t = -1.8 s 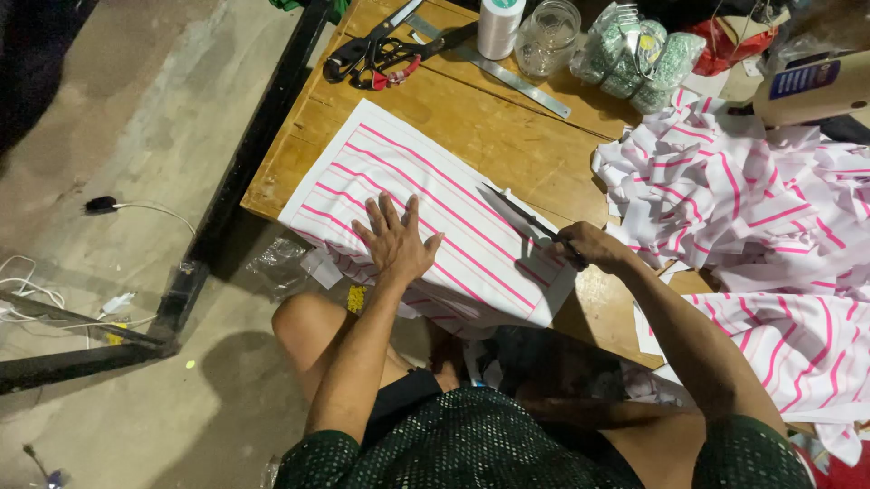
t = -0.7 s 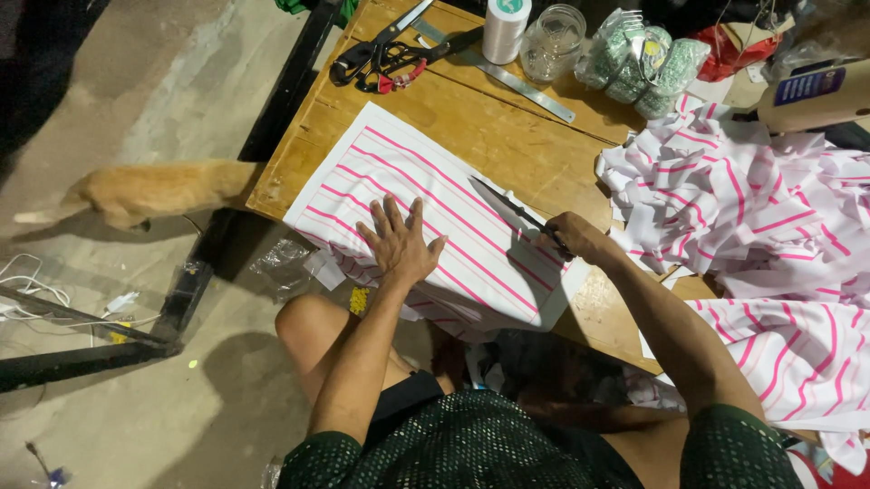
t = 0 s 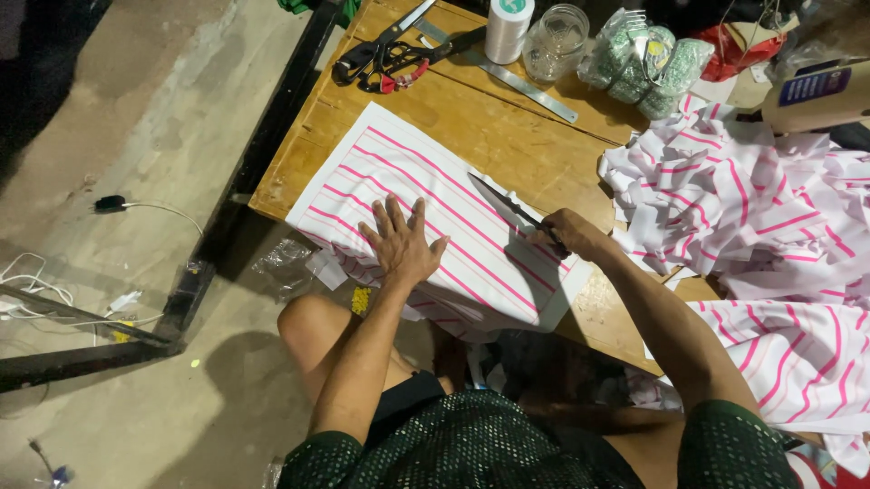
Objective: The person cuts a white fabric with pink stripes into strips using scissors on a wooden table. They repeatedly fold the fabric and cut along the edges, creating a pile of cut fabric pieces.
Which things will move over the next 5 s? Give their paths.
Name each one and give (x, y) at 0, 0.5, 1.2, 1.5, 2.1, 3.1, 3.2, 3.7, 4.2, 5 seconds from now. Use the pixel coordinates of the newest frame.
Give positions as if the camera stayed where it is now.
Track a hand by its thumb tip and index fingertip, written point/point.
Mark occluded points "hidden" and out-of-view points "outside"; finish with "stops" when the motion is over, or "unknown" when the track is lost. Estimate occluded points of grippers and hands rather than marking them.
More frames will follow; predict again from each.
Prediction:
black-handled fabric scissors: (519, 212) (507, 203) (501, 197) (500, 195) (494, 189) (478, 177) (476, 174) (466, 166) (456, 161) (442, 150)
right hand: (538, 232)/(545, 245) (523, 226)/(533, 237) (522, 217)/(532, 227) (516, 219)/(530, 227) (504, 211)/(524, 220) (489, 197)/(506, 205) (484, 196)/(502, 203) (477, 189)/(495, 196) (468, 181)/(489, 190) (454, 174)/(467, 181)

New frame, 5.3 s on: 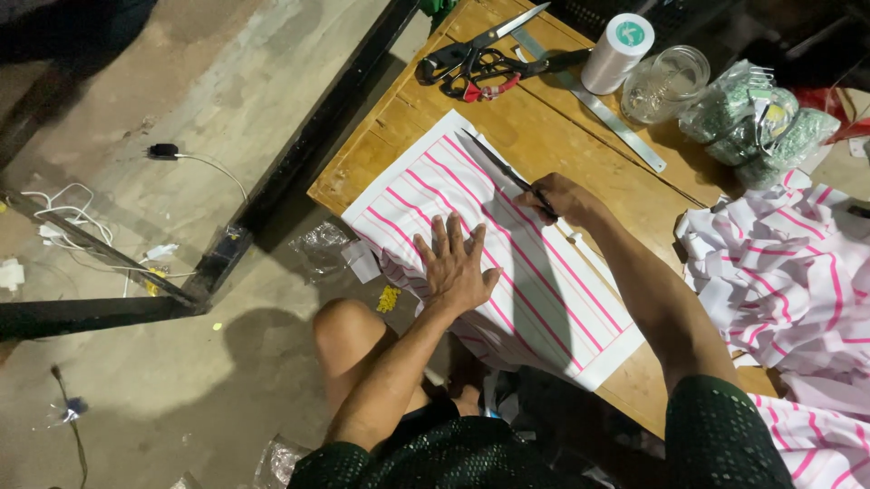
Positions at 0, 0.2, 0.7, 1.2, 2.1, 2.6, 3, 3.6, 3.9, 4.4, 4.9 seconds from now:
black-handled fabric scissors: (514, 177) (506, 166) (497, 156) (495, 153) (666, 295) (664, 302) (673, 312) stops
white fabric panel with pink stripes: (484, 254) (485, 254) (484, 253) (484, 253) (488, 250) (485, 254) (483, 254) (508, 242) (509, 236) (499, 229) (508, 235)
left hand: (498, 273)/(481, 225) (498, 273)/(481, 227) (499, 270)/(481, 225) (498, 271)/(481, 226) (501, 264)/(482, 220) (500, 260)/(480, 218) (498, 262)/(479, 218) (529, 233)/(516, 194) (529, 214)/(514, 179) (542, 340)/(563, 332) (535, 230)/(536, 196)
right hand: (519, 198)/(533, 209) (509, 189)/(523, 199) (504, 178)/(517, 190) (495, 175)/(515, 185) (676, 335)/(676, 323) (656, 318)/(661, 315) (563, 244)/(562, 224) outside (558, 329)/(573, 308) (575, 243)/(573, 226) (539, 327)/(548, 309)

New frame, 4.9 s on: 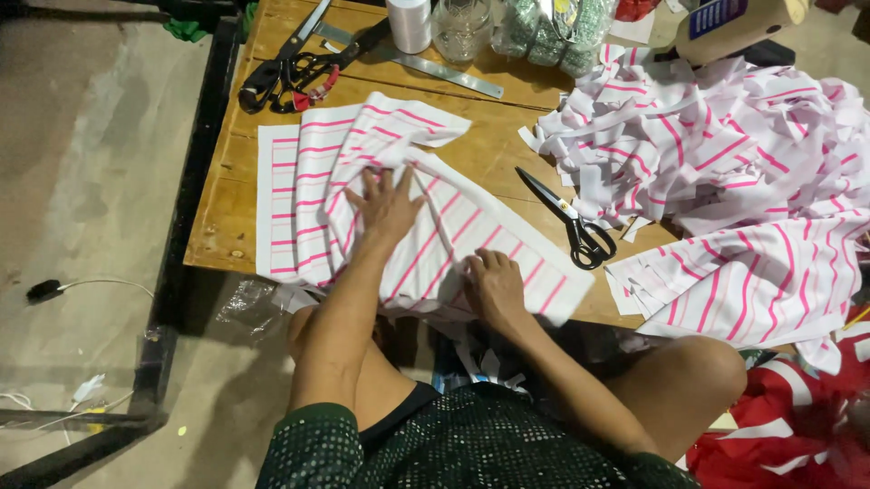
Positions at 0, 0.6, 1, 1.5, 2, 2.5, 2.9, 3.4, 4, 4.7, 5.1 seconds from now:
black-handled fabric scissors: (568, 215) (568, 215) (568, 215) (568, 215) (568, 215) (568, 215) (569, 218) (562, 251) (576, 335) (564, 313) (553, 292)
white fabric panel with pink stripes: (401, 217) (370, 215) (362, 210) (360, 209) (368, 208) (370, 209) (377, 210) (369, 207) stops
left hand: (422, 202)/(410, 172) (455, 235)/(458, 218) (389, 185)/(359, 160) (433, 211)/(407, 171) (444, 202)/(424, 159) (506, 272)/(472, 219) (504, 277)/(501, 251) (507, 276)/(501, 273) (513, 271)/(508, 273) (512, 272)/(511, 273) (511, 273)/(516, 274)
right hand: (466, 285)/(466, 264) (446, 195)/(442, 189) (454, 281)/(446, 254) (489, 275)/(474, 244) (496, 305)/(493, 268) (527, 279)/(520, 252) (580, 251)/(588, 237) (566, 273)/(562, 270) (579, 370)/(595, 379) (560, 349)/(581, 361) (544, 337)/(569, 345)

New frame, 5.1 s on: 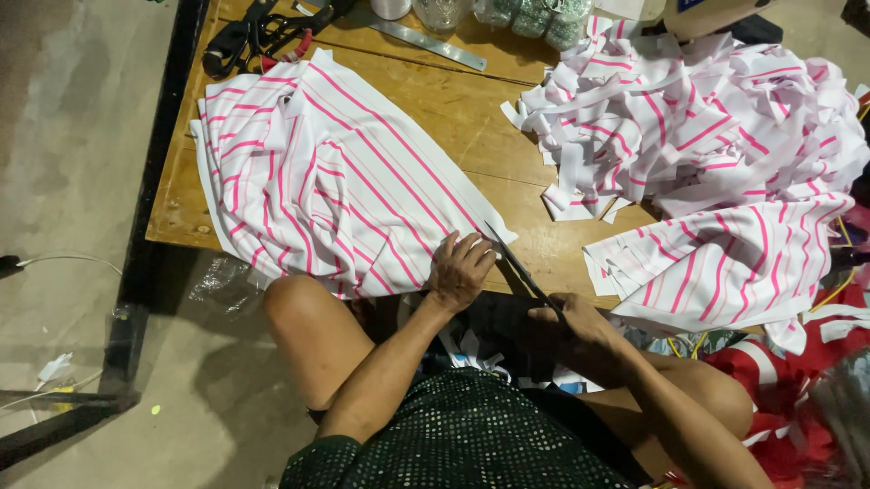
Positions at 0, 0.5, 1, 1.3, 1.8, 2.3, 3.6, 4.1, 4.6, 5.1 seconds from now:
black-handled fabric scissors: (526, 276) (520, 272) (512, 265) (503, 258) (497, 248) (493, 239) (472, 213) (473, 217) (491, 265) (471, 255)
left hand: (488, 256)/(492, 257) (491, 260)/(491, 260) (492, 263)/(493, 263) (492, 266)/(494, 264) (493, 269)/(496, 264) (496, 273)/(497, 267) (487, 278)/(484, 285) (436, 204)/(422, 183) (447, 246)/(417, 192) (443, 236)/(405, 182)
right hand: (517, 321)/(542, 329) (523, 312)/(542, 320) (517, 301)/(532, 309) (506, 292)/(523, 301) (499, 279)/(514, 290) (498, 272)/(516, 281) (476, 244)/(498, 254) (478, 247)/(494, 256) (498, 298)/(510, 307) (454, 299)/(476, 310)

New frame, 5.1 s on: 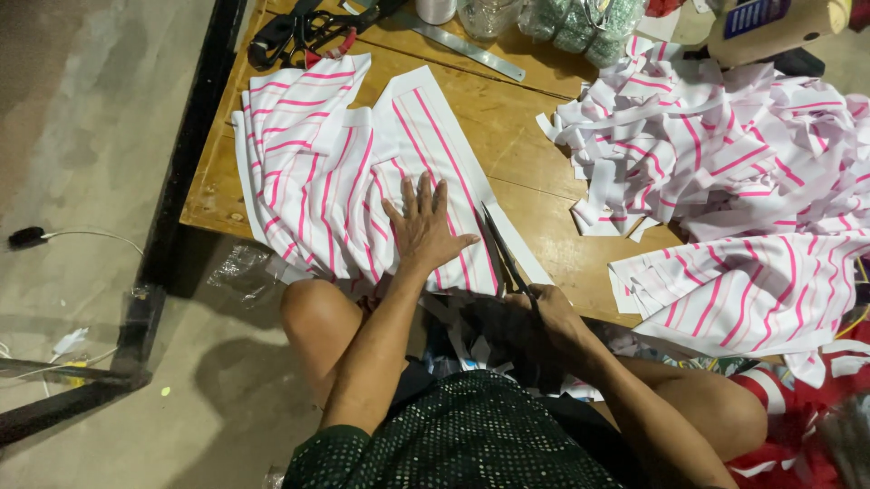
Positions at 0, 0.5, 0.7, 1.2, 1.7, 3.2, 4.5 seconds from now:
black-handled fabric scissors: (510, 261) (502, 256) (502, 254) (496, 241) (493, 229) (478, 195) (470, 178)
left hand: (476, 240)/(442, 183) (477, 241)/(440, 185) (477, 241)/(441, 185) (476, 243)/(439, 186) (477, 243)/(440, 186) (459, 246)/(441, 190) (464, 246)/(441, 189)
right hand: (486, 303)/(505, 316) (492, 290)/(507, 302) (493, 292)/(508, 304) (491, 277)/(503, 292) (490, 263)/(503, 278) (473, 227)/(487, 240) (466, 202)/(478, 214)

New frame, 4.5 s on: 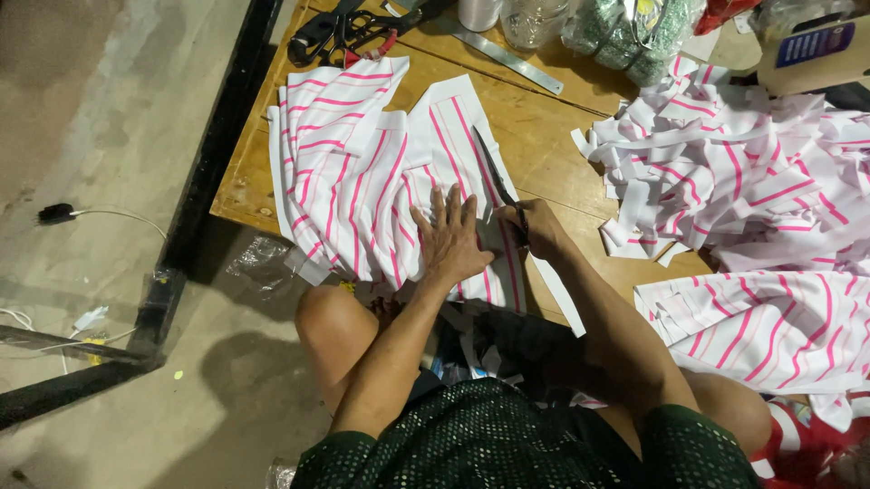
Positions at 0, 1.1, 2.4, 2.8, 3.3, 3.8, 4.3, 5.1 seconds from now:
black-handled fabric scissors: (500, 187) (493, 161) (482, 129) (481, 127) (524, 139) (567, 189) stops
long white fabric strip: (540, 262) (540, 262) (540, 262) (540, 262) (540, 262) (540, 262) (588, 225) hidden
left hand: (491, 257)/(472, 197) (496, 254)/(473, 205) (496, 253)/(473, 203) (493, 253)/(474, 199) (501, 249)/(472, 195) (500, 241)/(469, 193) (495, 241)/(473, 197) (500, 183)/(497, 185)
right hand: (495, 212)/(506, 225) (485, 188)/(500, 205) (475, 152)/(490, 168) (475, 152)/(490, 164) (531, 180)/(531, 180) (576, 234)/(582, 220) (514, 233)/(525, 236) (530, 235)/(539, 218)

